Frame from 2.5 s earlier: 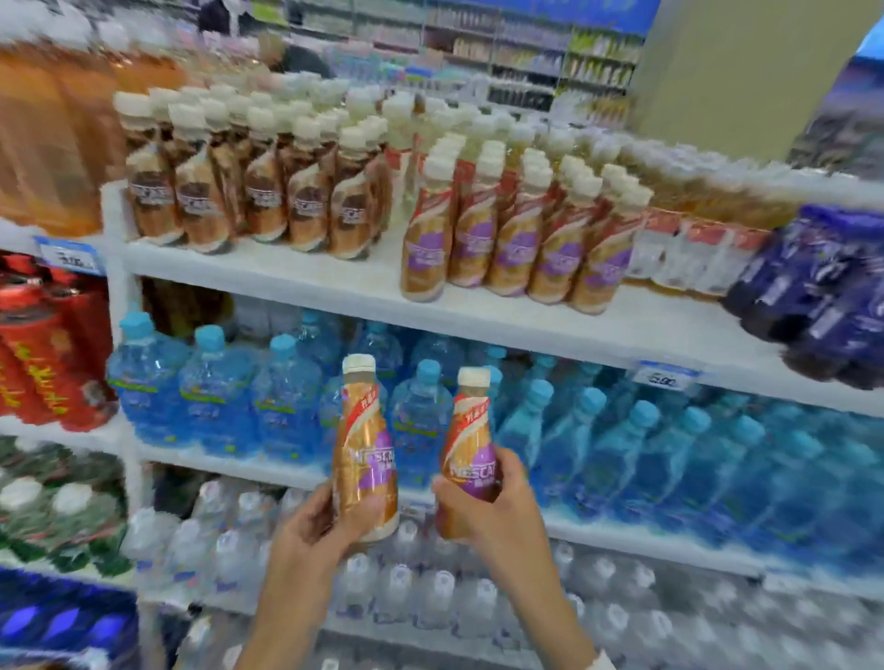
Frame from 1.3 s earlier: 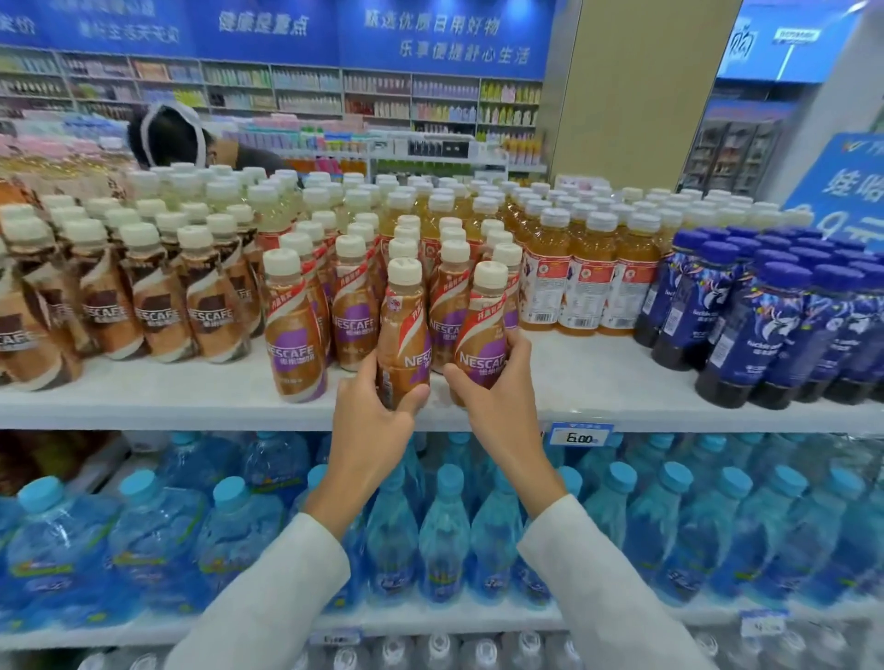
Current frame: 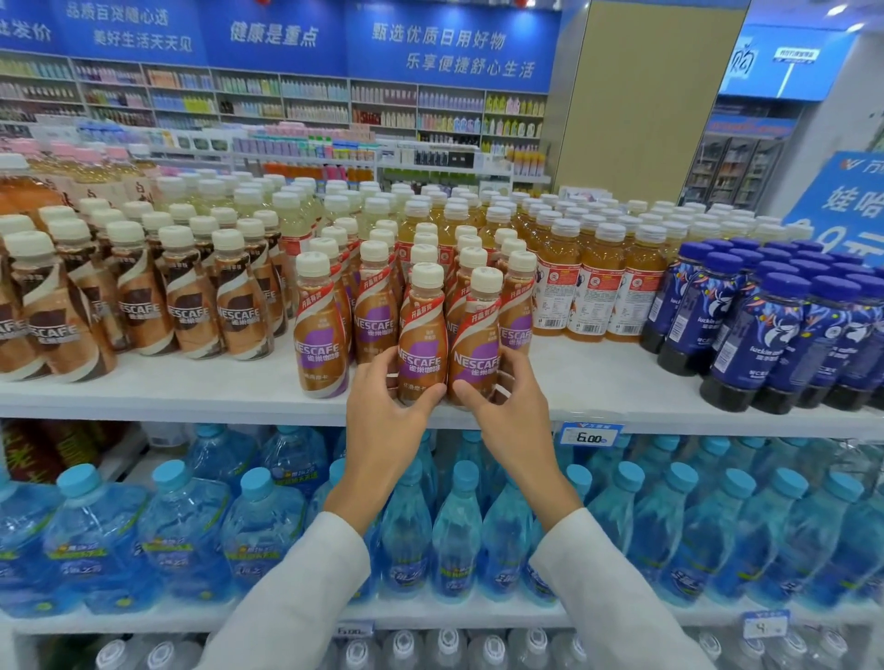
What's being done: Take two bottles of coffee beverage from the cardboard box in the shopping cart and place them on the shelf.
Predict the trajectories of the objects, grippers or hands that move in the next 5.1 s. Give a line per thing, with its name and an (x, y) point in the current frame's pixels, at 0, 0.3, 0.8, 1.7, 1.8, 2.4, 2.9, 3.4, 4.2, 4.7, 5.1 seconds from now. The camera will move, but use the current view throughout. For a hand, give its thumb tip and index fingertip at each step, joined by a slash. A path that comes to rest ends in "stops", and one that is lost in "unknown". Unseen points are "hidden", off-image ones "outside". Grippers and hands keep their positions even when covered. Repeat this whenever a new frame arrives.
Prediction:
purple-label Nescafe coffee bottle: (423, 336) (395, 336) (370, 329) stops
purple-label Nescafe coffee bottle: (477, 338) (448, 336) (420, 329) stops
left hand: (443, 383)/(401, 344) (415, 382)/(369, 355) (392, 376)/(348, 355) (391, 376)/(352, 364) (391, 375)/(352, 364) (392, 376)/(350, 362) (317, 503)/(296, 486) outside outside outside outside
right hand: (456, 384)/(487, 350) (424, 382)/(458, 351) (395, 371)/(433, 343) (401, 374)/(439, 341) (401, 375)/(438, 342) (399, 373)/(438, 341) (405, 483)/(420, 445) outside outside outside outside

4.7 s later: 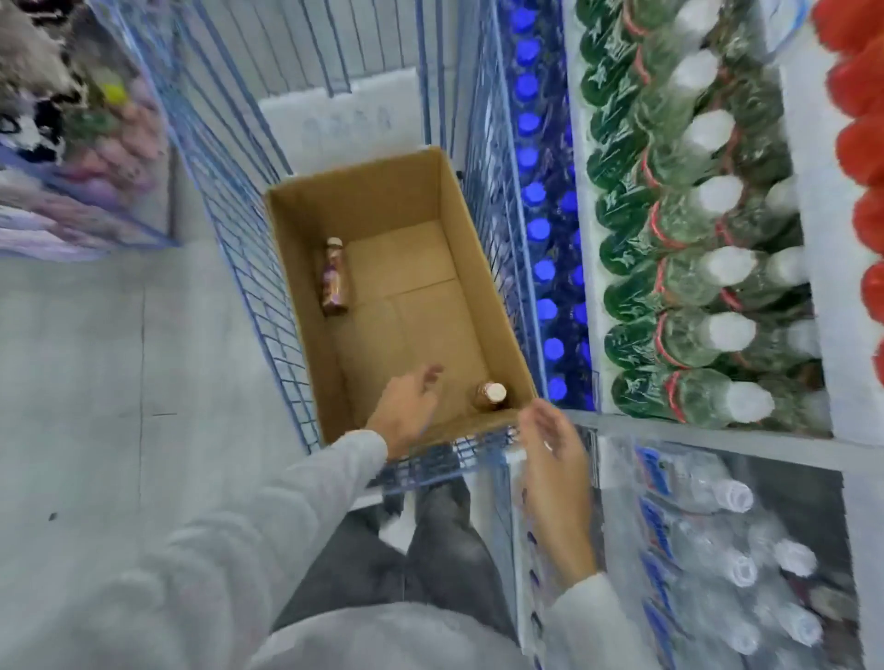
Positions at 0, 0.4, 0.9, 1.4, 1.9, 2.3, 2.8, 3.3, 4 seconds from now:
purple-label Nescafe coffee bottle: (488, 395) (486, 393) (443, 350) (253, 285) (223, 296) (246, 294) (515, 510) outside hidden
purple-label Nescafe coffee bottle: (333, 276) (333, 276) (333, 276) (333, 276) (347, 281) (391, 302) (663, 614) outside hidden
left hand: (445, 385)/(447, 370) (481, 412)/(488, 383) (450, 351)/(449, 347) (246, 267)/(269, 277) (218, 280)/(246, 289) (238, 260)/(283, 287) (578, 517)/(565, 513) unknown
right hand: (527, 409)/(530, 396) (533, 402)/(534, 390) (484, 367)/(486, 358) (356, 283)/(368, 285) (331, 286)/(340, 296) (368, 300)/(386, 311) outside/(654, 628) outside unknown

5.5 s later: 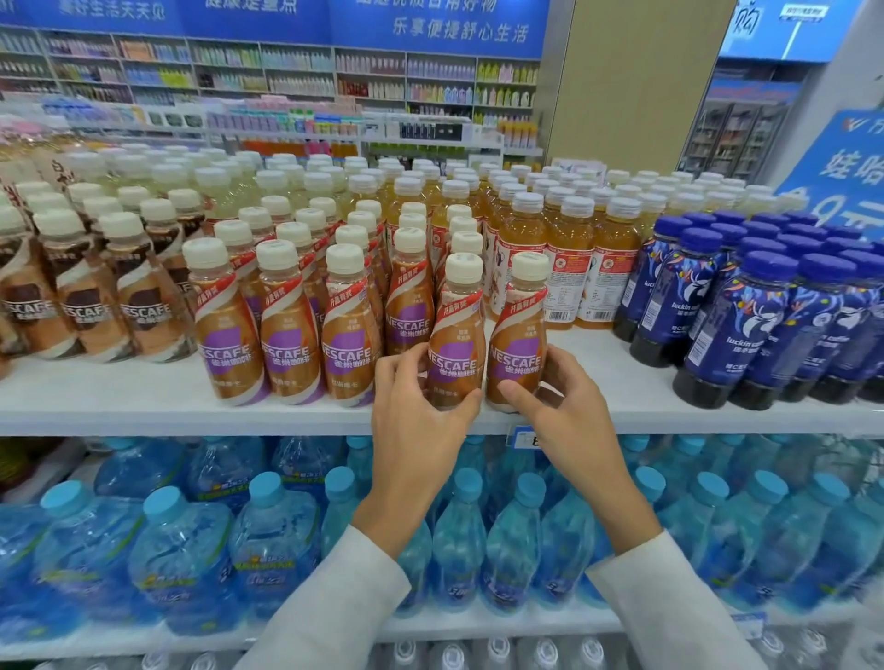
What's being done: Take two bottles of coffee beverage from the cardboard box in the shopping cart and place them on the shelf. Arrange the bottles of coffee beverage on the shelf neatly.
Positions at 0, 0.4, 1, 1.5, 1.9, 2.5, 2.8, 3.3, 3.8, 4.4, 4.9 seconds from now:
purple-label Nescafe coffee bottle: (456, 333) (453, 333) (408, 334) stops
purple-label Nescafe coffee bottle: (518, 333) (511, 333) (466, 332) (466, 329) (465, 328) (463, 326) (464, 327) (459, 347) stops
left hand: (483, 388)/(431, 341) (478, 389)/(424, 346) (435, 396)/(382, 365) (430, 389)/(386, 362) (429, 388)/(390, 374) (419, 398)/(391, 373) (421, 398)/(391, 376) (281, 456)/(262, 423) outside (91, 312)/(61, 275) (96, 314)/(58, 280)
right hand: (500, 383)/(523, 343) (494, 390)/(512, 341) (451, 392)/(481, 355) (450, 383)/(482, 345) (448, 384)/(484, 343) (446, 383)/(486, 345) (443, 392)/(491, 350) (375, 452)/(407, 403) (82, 421)/(107, 376) (131, 338)/(172, 300) (137, 336)/(180, 299)

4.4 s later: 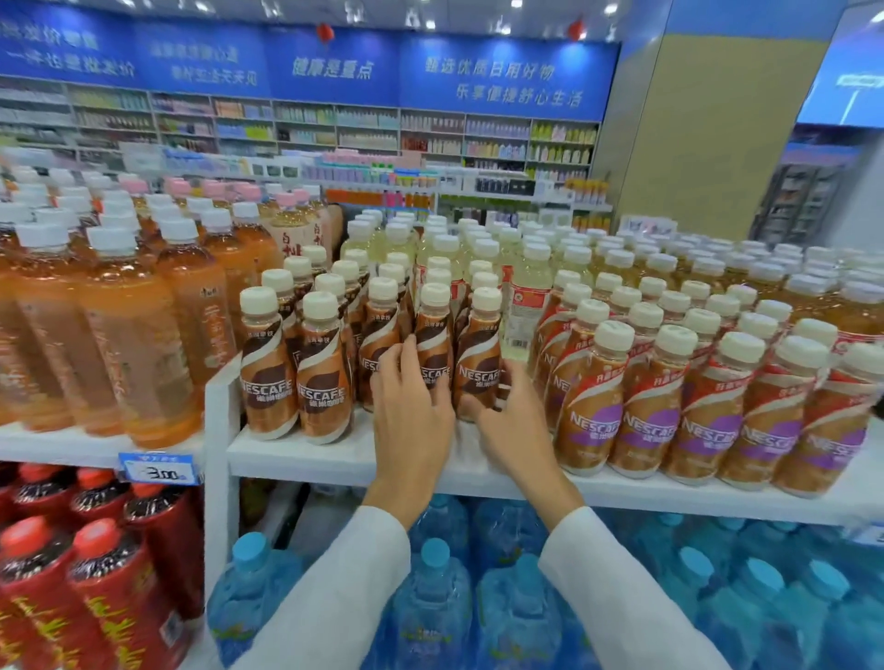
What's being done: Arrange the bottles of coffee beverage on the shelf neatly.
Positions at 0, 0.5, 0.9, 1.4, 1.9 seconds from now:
left hand: (439, 374)/(409, 338) (442, 376)/(408, 342) (371, 402)/(357, 370) (284, 394)/(240, 352) (277, 396)/(233, 351)
right hand: (461, 399)/(487, 364) (462, 396)/(490, 363) (445, 414)/(485, 368) (306, 413)/(347, 377) (302, 414)/(343, 383)

